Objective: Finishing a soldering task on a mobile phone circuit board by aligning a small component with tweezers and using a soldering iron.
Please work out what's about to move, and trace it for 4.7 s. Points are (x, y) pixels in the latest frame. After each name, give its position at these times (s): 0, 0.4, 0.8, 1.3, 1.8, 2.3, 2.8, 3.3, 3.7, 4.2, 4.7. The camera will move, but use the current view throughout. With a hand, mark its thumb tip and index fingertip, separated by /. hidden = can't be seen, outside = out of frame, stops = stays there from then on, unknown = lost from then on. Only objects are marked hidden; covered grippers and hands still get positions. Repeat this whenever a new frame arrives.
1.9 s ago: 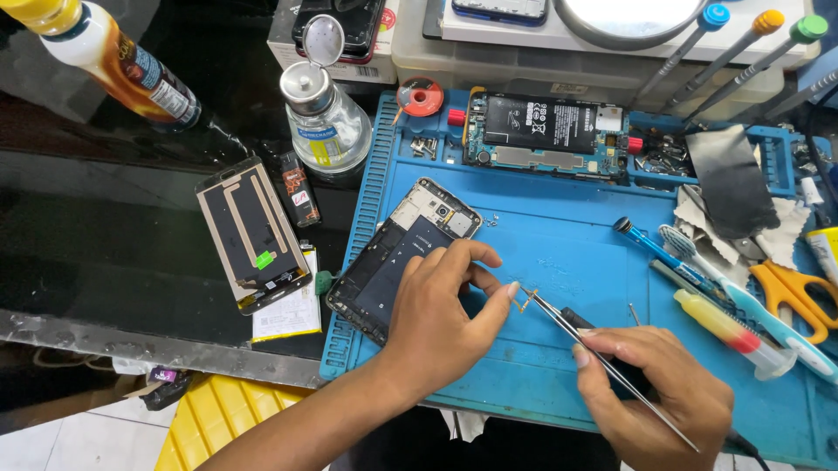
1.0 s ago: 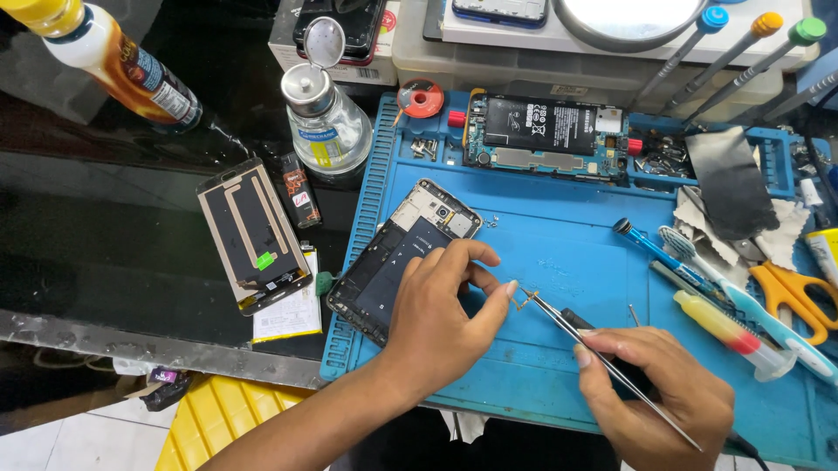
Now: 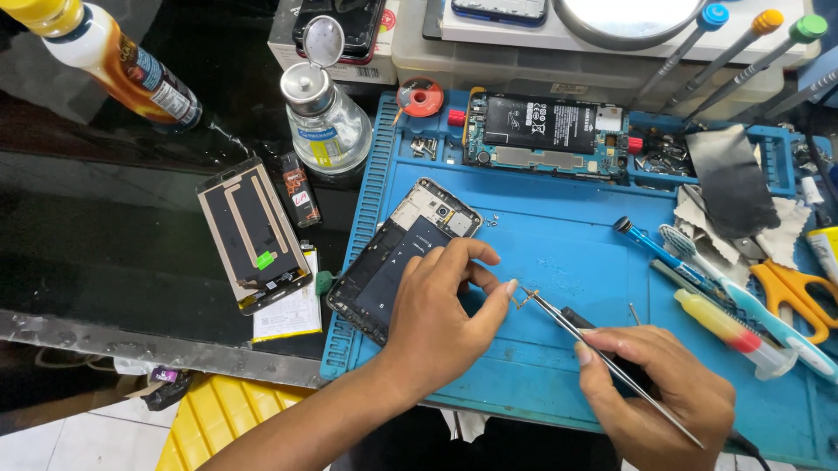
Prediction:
metal tweezers: (615, 369) (616, 370) (616, 370) (615, 369) (615, 369) (615, 368) (615, 368) (616, 369) (616, 367) (628, 369) (743, 369)
small gold flex cable: (525, 300) (525, 300) (525, 300) (525, 300) (525, 300) (525, 299) (525, 299) (526, 299) (525, 299) (618, 260) (618, 260)
right hand: (579, 340)/(587, 335) (579, 340)/(587, 335) (581, 341)/(586, 336) (580, 341)/(586, 336) (578, 340)/(586, 335) (579, 340)/(587, 335) (578, 341)/(587, 338) (579, 339)/(589, 336) (581, 340)/(589, 335) (592, 334)/(600, 333) (702, 337)/(712, 318)

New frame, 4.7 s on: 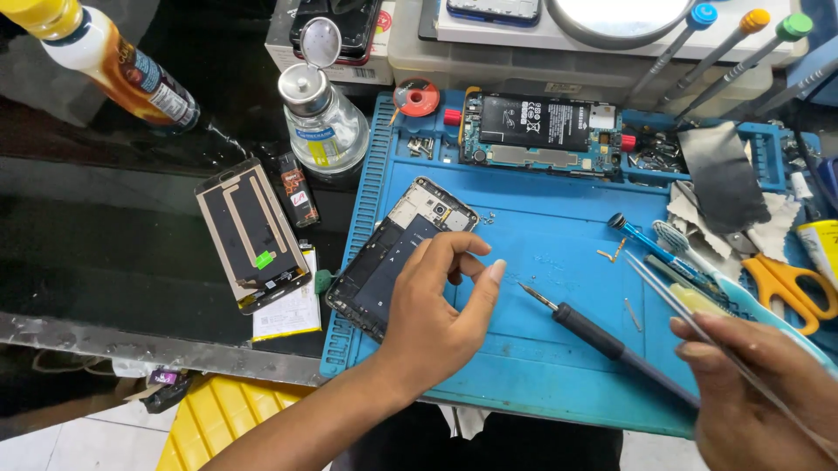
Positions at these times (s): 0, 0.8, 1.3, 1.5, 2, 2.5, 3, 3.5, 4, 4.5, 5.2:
metal tweezers: (733, 360) (652, 253) (652, 253) (657, 249) (651, 309) (660, 303) (772, 298) (778, 334) (644, 287) (632, 265) (695, 270)
small gold flex cable: (613, 255) (613, 255) hidden hidden hidden (552, 307) (513, 314) (508, 301) (506, 297) (504, 297) (509, 317)
yellow flux syringe: (704, 309) (704, 309) (704, 309) (704, 309) (704, 309) (704, 309) (704, 309) (737, 340) (608, 305) (611, 296) (605, 300)
left hand: (495, 271)/(488, 256) (483, 263)/(476, 247) (481, 261)/(475, 248) (482, 261)/(476, 248) (532, 296)/(530, 267) (527, 305)/(541, 306) (491, 314)/(498, 315) (473, 302)/(495, 300) (477, 298)/(491, 296) (475, 295)/(490, 294) (488, 327)/(494, 312)
right hand: (693, 330)/(703, 311) (650, 264)/(626, 250) (650, 264)/(623, 248) (639, 259)/(622, 247) (616, 314)/(610, 295) (618, 304)/(617, 292) (715, 336)/(725, 279) (723, 347)/(727, 297) (649, 311)/(611, 276) (656, 297)/(611, 280) (668, 291)/(641, 260)

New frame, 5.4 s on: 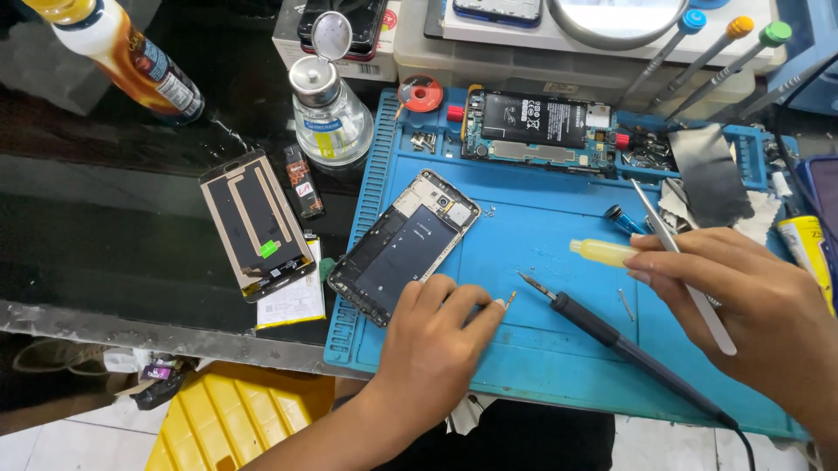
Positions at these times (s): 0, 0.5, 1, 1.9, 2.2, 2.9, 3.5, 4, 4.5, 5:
metal tweezers: (682, 266) (700, 350) (777, 340) (757, 341) (762, 337) (782, 297) (757, 230) (742, 223) (739, 224) (747, 227)
yellow flux syringe: (628, 258) (621, 325) (588, 285) (644, 310) (664, 321) (672, 285) (616, 251) (598, 251) (590, 255) (594, 259)
left hand: (489, 309)/(499, 301) (613, 305)/(623, 280) (547, 266)/(582, 268) (609, 292)/(617, 265) (657, 303)/(657, 284) (659, 261)/(688, 267) (616, 233)/(646, 243) (612, 237)/(646, 241) (608, 238)/(641, 240) (615, 237)/(645, 243)
right hand: (649, 284)/(632, 254) (627, 356)/(626, 321) (826, 369)/(781, 319) outside/(828, 317) outside outside/(834, 288) (755, 207)/(735, 206) (729, 204)/(712, 204) (714, 203)/(699, 208) (726, 210)/(709, 207)

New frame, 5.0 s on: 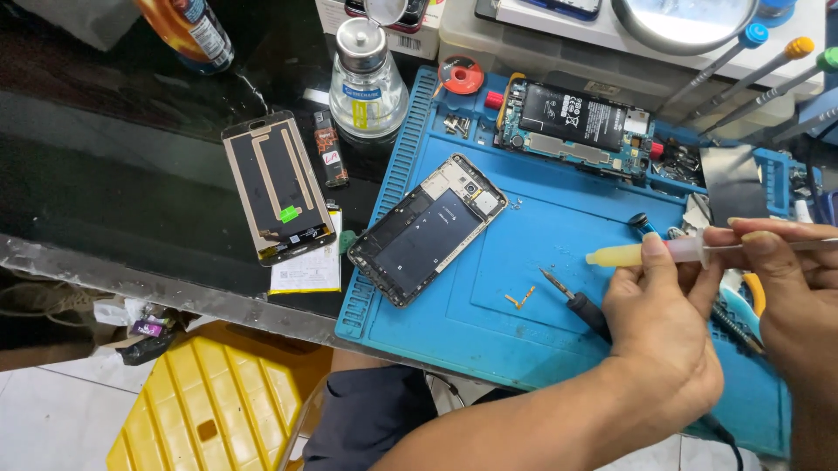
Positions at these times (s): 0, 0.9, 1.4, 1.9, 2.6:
metal tweezers: (775, 246) (800, 251) (789, 255) (795, 285) (777, 293)
yellow flux syringe: (649, 253) (701, 250) (688, 252) (669, 235) (679, 265)
left hand: (639, 241)/(668, 251) (724, 226)/(713, 240) (701, 234)/(706, 246) (672, 224)/(678, 214) (692, 253)/(693, 252)
right hand: (757, 227)/(738, 222) (837, 239)/(802, 226) (826, 243)/(796, 228) (811, 297)/(791, 275) (770, 296)/(766, 275)

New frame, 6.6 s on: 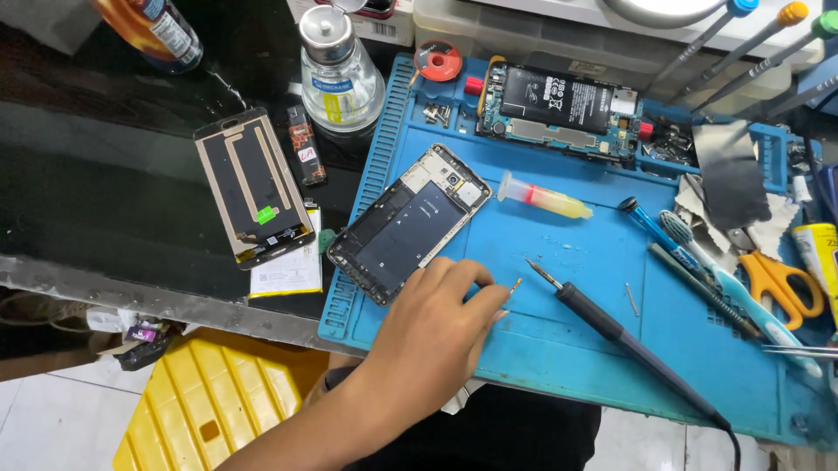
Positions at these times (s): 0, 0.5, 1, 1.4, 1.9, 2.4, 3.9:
metal tweezers: hidden (759, 245) (712, 210) (702, 208) (732, 207) (742, 316) (606, 352)
left hand: (496, 308)/(501, 299) (491, 313)/(500, 301) (489, 309)/(499, 304) (493, 311)/(500, 303) (492, 310)/(499, 305) (492, 309)/(498, 301) (481, 289)/(485, 302)

